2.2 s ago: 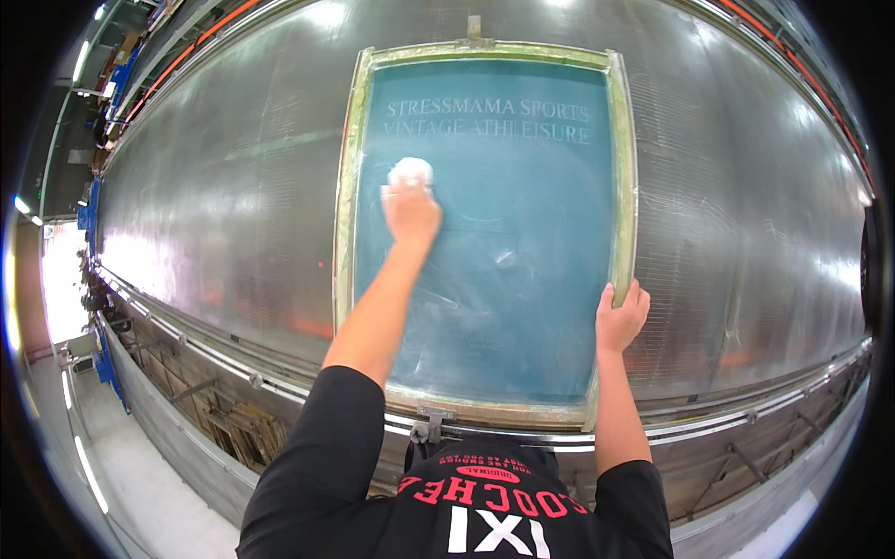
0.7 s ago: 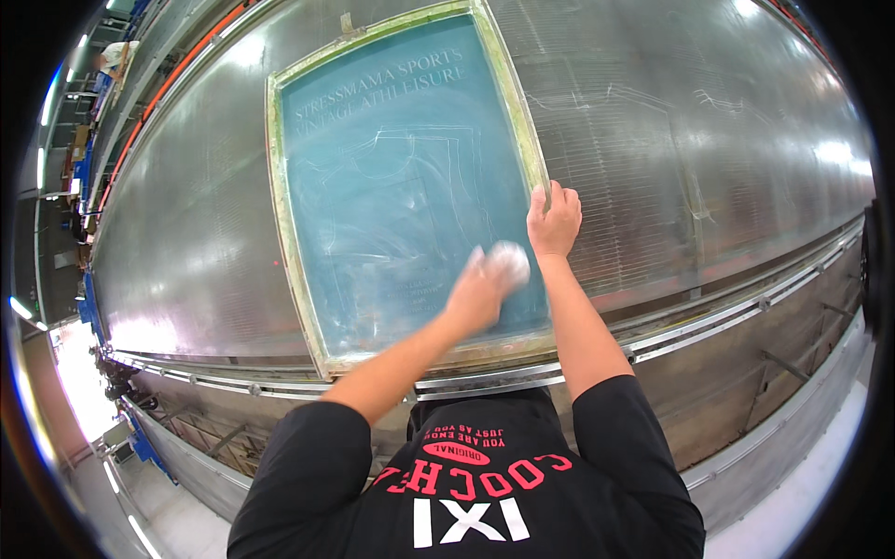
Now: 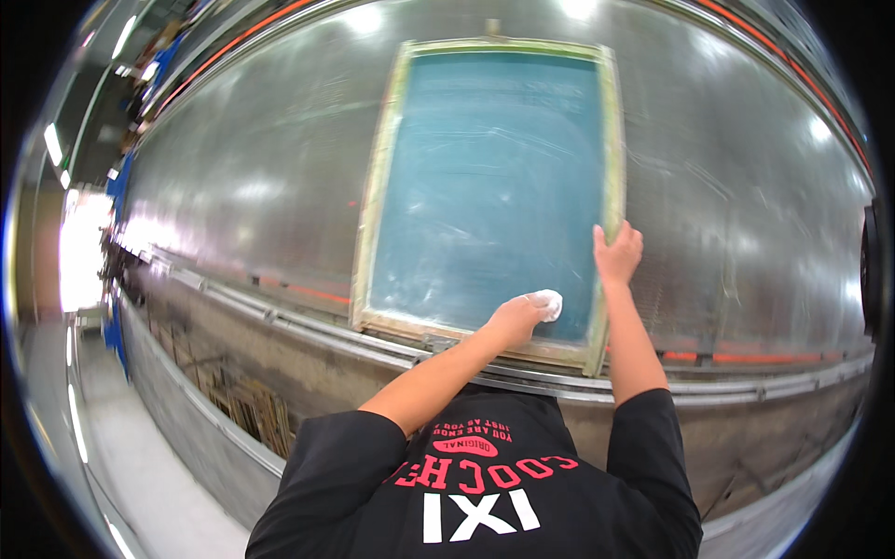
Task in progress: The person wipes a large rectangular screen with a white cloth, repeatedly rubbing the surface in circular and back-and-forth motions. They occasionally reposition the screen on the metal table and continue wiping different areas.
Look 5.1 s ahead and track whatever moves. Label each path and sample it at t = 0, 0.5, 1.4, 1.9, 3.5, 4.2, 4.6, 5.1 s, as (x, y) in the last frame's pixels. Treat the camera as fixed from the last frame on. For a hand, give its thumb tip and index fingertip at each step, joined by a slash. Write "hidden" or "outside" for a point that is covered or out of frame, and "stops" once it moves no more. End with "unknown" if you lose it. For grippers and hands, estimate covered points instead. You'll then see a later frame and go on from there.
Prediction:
teal printing screen with frame: (492, 193) (505, 195) (371, 180) (369, 188) (364, 186) (353, 182) (346, 172) (344, 168)
white cloth: (545, 305) (369, 348) (253, 313) (281, 269) (327, 186) (329, 151) (351, 134) (394, 136)
left hand: (533, 320)/(554, 307) (371, 351)/(365, 334) (252, 316)/(251, 303) (280, 286)/(281, 271) (319, 203)/(324, 187) (335, 166)/(338, 155) (365, 142)/(364, 137) (396, 148)/(403, 138)
right hand: (601, 227)/(622, 225) (626, 221)/(644, 212) (459, 172)/(475, 165) (455, 185)/(482, 179) (444, 191)/(468, 186) (436, 197)/(455, 187) (431, 192)/(450, 184) (428, 188)/(447, 183)

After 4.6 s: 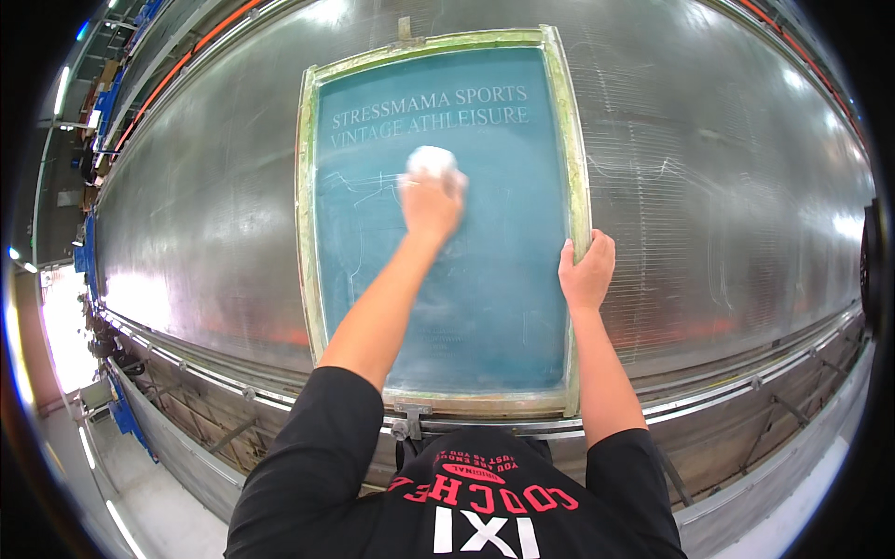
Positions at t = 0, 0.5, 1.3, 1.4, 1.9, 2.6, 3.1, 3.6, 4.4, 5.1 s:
teal printing screen with frame: (441, 221) (447, 219) (447, 228) (444, 236) (439, 237) (459, 223) (343, 204) (314, 221) (301, 237) (304, 233)
white cloth: (431, 165) (506, 169) (503, 334) (473, 238) (474, 319) (324, 457) (263, 420) (230, 382) (249, 293) (243, 198)
left hand: (461, 177)/(445, 166) (517, 187)/(513, 169) (498, 366)/(513, 340) (491, 271)/(488, 247) (469, 336)/(483, 318) (322, 461)/(312, 452) (255, 423)/(254, 412) (229, 389)/(224, 375) (256, 306)/(252, 288) (248, 210)/(252, 191)
right hand: (571, 241)/(593, 231) (573, 239)/(593, 231) (573, 234)/(591, 228) (571, 234)/(587, 229) (552, 243)/(576, 227) (598, 239)/(614, 229) (451, 208)/(475, 193) (397, 224)/(424, 210) (388, 256)/(409, 244) (387, 262)/(406, 250)

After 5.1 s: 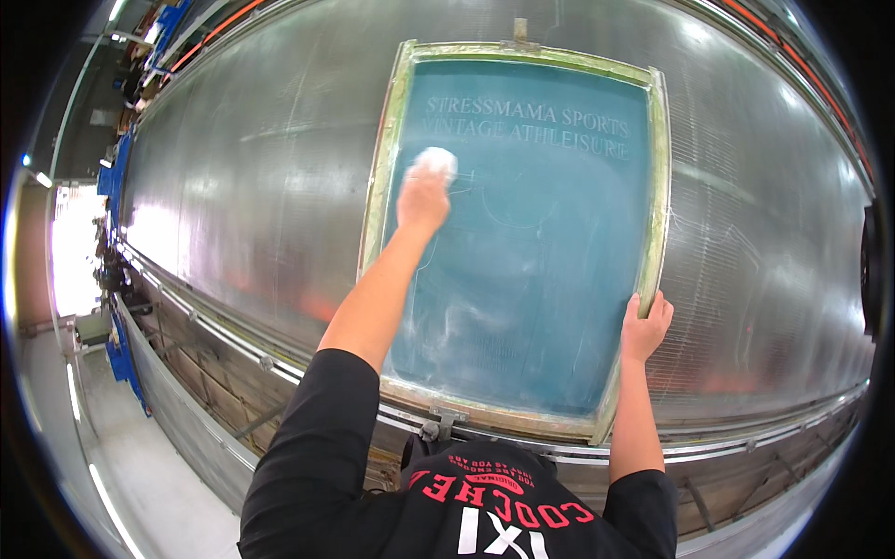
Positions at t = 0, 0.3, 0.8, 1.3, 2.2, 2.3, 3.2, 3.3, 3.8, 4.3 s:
teal printing screen with frame: (520, 235) (514, 233) (518, 228) (529, 231) (533, 237) (527, 240) (518, 229) (518, 227) (508, 225) (364, 200)
white cloth: (435, 166) (470, 177) (541, 186) (605, 252) (555, 328) (554, 213) (437, 360) (383, 388) (315, 425) (255, 374)
left hand: (441, 185)/(451, 162) (448, 182)/(447, 166) (499, 182)/(507, 161) (587, 268)/(608, 270) (531, 338)/(558, 341) (542, 242)/(563, 228) (438, 376)/(444, 356) (386, 401)/(385, 383) (311, 433)/(304, 420) (249, 377)/(247, 363)
right hand: (637, 294)/(657, 287) (632, 294)/(652, 286) (630, 294)/(650, 287) (627, 294)/(647, 287) (625, 289)/(644, 286) (623, 286)/(642, 283) (633, 272)/(654, 259) (634, 270)/(650, 258) (640, 256)/(656, 246) (468, 221)/(491, 210)

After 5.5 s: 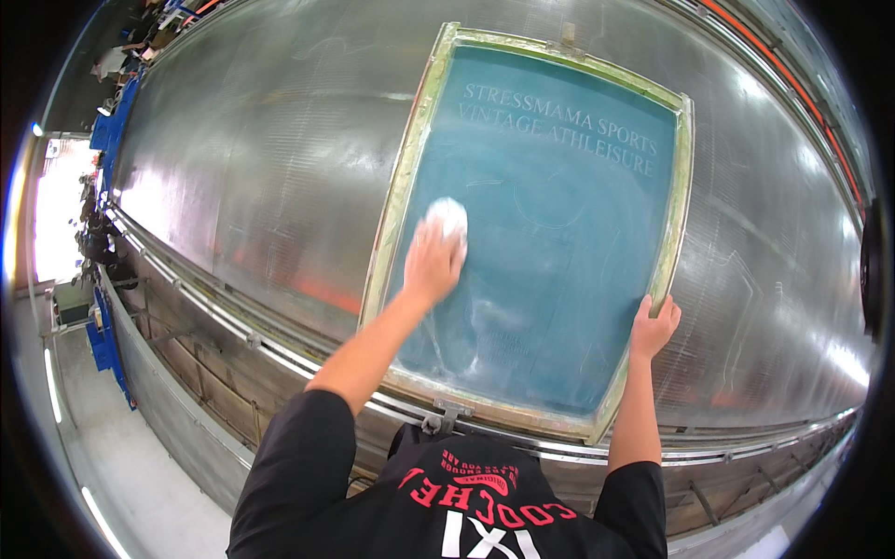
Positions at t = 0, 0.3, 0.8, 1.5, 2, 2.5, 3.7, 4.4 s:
teal printing screen with frame: (534, 228) (543, 227) (529, 230) (552, 236) (559, 244) (561, 256) (530, 242) (550, 240)
white cloth: (446, 219) (505, 214) (470, 165) (615, 236) (580, 260) (586, 361) (307, 375) (258, 356)
left hand: (461, 249)/(461, 228) (521, 252)/(518, 223) (500, 187)/(489, 169) (610, 263)/(615, 243) (579, 295)/(590, 274) (577, 376)/(589, 361) (307, 378)/(295, 357) (251, 360)/(246, 342)
right hand: (650, 300)/(667, 296) (651, 303)/(668, 299) (642, 294)/(659, 289) (643, 296)/(656, 293) (649, 288)/(656, 283) (650, 287)/(654, 282) (589, 379)/(617, 369) (688, 370)/(678, 362)

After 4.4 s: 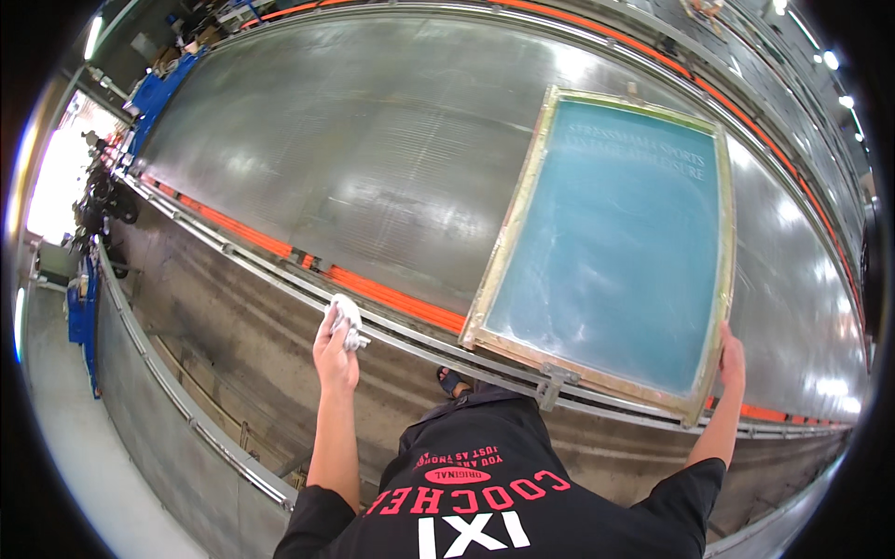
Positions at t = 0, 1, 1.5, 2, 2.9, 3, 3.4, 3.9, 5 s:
teal printing screen with frame: (615, 246) (565, 214) (473, 202) (473, 198) (470, 183) (472, 178) (479, 176) (480, 175) (459, 190)
white cloth: (348, 320) (334, 208) (298, 222) (375, 257) (442, 133) (483, 158) (508, 149) (488, 254) (476, 241)
left hand: (342, 322)/(334, 304) (331, 207)/(332, 194) (296, 223)/(298, 209) (373, 275)/(385, 261) (448, 142)/(452, 133) (474, 162)/(484, 157) (516, 169)/(523, 161) (477, 266)/(493, 270) (470, 258)/(481, 249)
right hand: (723, 323)/(711, 330) (679, 276)/(689, 286) (578, 240)/(589, 248) (571, 254)/(590, 254) (565, 245)/(585, 241) (563, 245)/(584, 242) (561, 242)/(581, 243) (560, 236)/(577, 240) (552, 258)/(579, 254)

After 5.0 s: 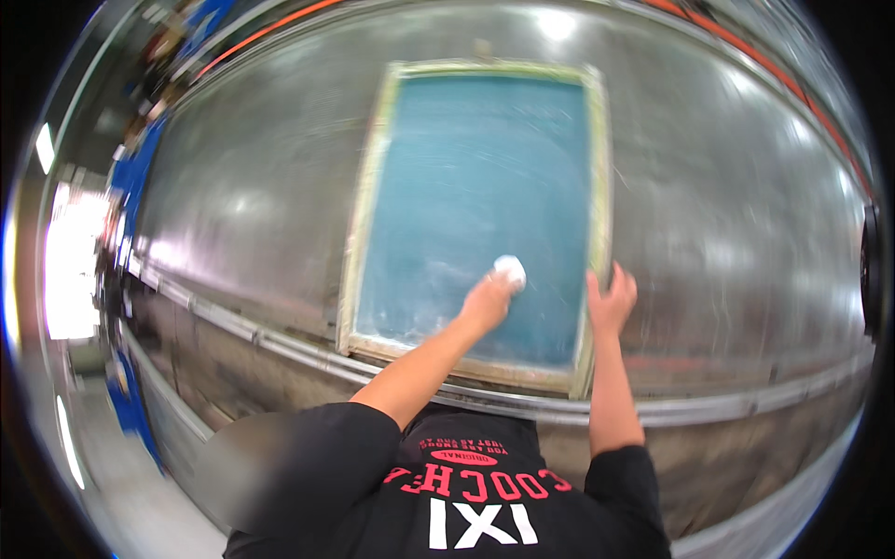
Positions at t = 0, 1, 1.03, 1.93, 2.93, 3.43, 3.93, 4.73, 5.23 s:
teal printing screen with frame: (480, 219) (461, 192) (446, 191) (353, 196) (356, 197) (349, 191) (348, 186) (343, 189) (341, 190)
white cloth: (509, 273) (300, 294) (295, 291) (259, 272) (325, 163) (358, 172) (378, 157) (359, 163) (365, 212)
left hand: (506, 292)/(516, 280) (305, 304)/(304, 289) (298, 298)/(298, 283) (262, 278)/(265, 267) (313, 174)/(319, 163) (339, 177)/(349, 164) (374, 168)/(385, 157) (361, 185)/(372, 175) (362, 247)/(377, 239)
right hand: (590, 277)/(616, 265) (585, 235)/(604, 235) (566, 231)/(585, 231) (441, 231)/(460, 225) (430, 245)/(448, 240) (426, 240)/(444, 235) (422, 241)/(441, 236) (417, 233)/(436, 230) (416, 229)/(435, 230)

